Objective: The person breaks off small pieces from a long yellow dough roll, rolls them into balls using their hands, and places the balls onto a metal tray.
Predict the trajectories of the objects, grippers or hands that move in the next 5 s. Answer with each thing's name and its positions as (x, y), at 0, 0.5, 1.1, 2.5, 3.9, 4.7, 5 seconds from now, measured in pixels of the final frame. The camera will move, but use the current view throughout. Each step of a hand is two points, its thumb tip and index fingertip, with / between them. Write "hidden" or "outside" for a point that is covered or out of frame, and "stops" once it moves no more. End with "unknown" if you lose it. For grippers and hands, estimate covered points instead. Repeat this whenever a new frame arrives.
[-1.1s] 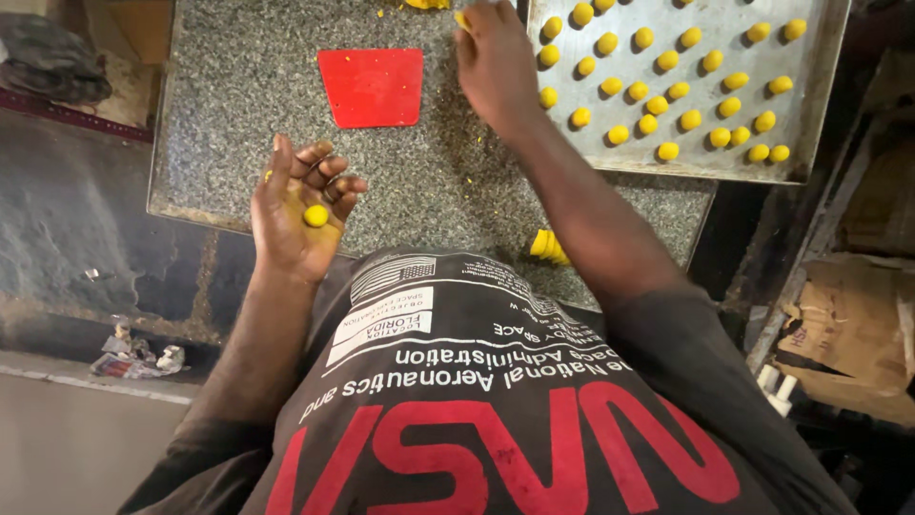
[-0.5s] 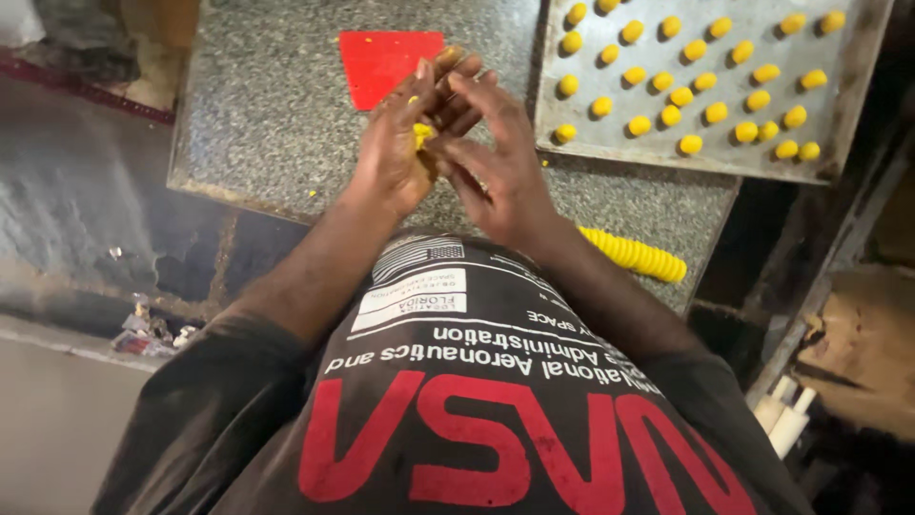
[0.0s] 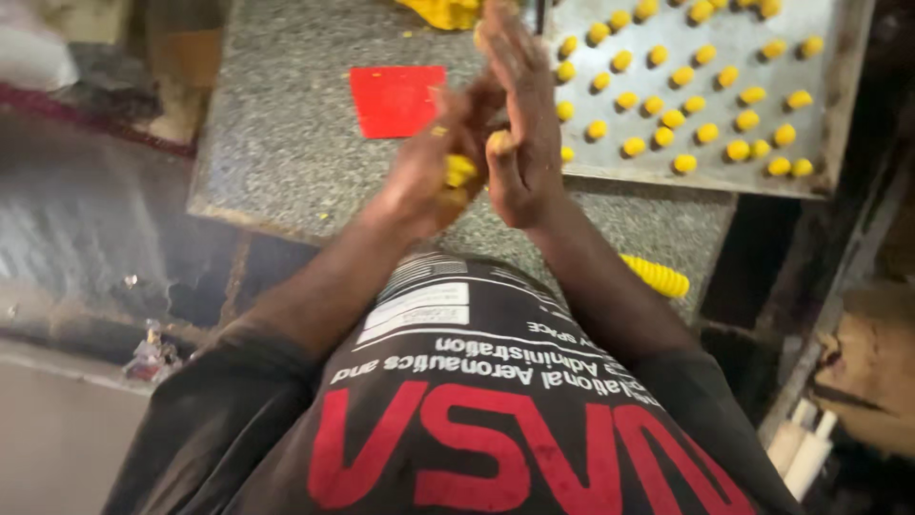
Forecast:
left hand: (438, 90)/(498, 87) (400, 88)/(512, 56) (489, 92)/(564, 70) (369, 104)/(388, 123) (438, 117)/(532, 40) (573, 131)/(604, 114) (528, 98)/(613, 102)
right hand: (477, 161)/(455, 54) (420, 174)/(415, 104) (445, 230)/(445, 128) (755, 139)/(737, 130) (451, 240)/(458, 108) (484, 239)/(493, 130) (500, 206)/(518, 73)

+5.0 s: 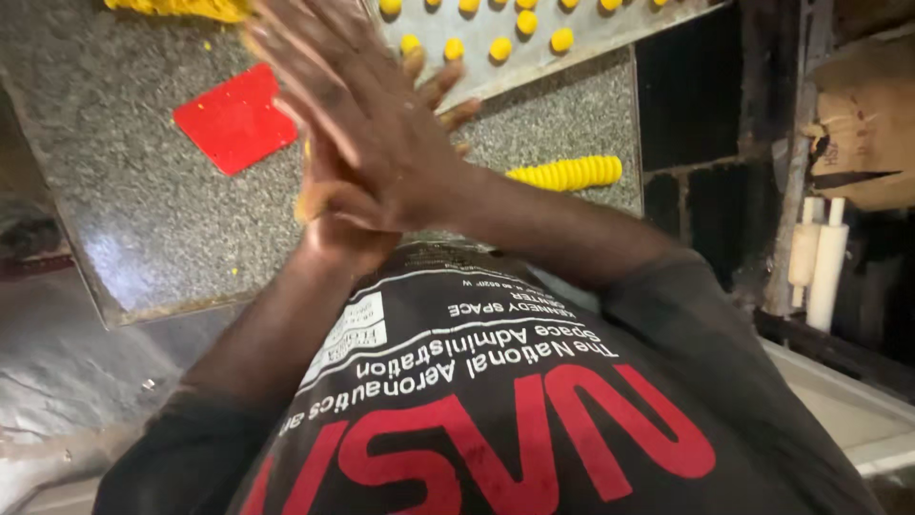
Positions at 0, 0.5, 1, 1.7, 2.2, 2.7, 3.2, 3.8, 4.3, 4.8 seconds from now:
small yellow dough ball: hidden hidden (343, 172) (447, 80) hidden hidden hidden hidden hidden hidden
small yellow dough piece: hidden hidden hidden hidden hidden (477, 202) (436, 222) hidden hidden hidden
left hand: (300, 112)/(407, 62) (241, 114)/(387, 58) (247, 104)/(368, 87) (314, 107)/(348, 112) (190, 204)/(222, 205) (247, 184)/(277, 190) (423, 175)/(465, 179) outside/(40, 218) outside/(52, 216) outside
right hand: (311, 246)/(255, 102) (441, 120)/(341, 46) (443, 124)/(390, 34) (492, 20)/(436, 57) unknown

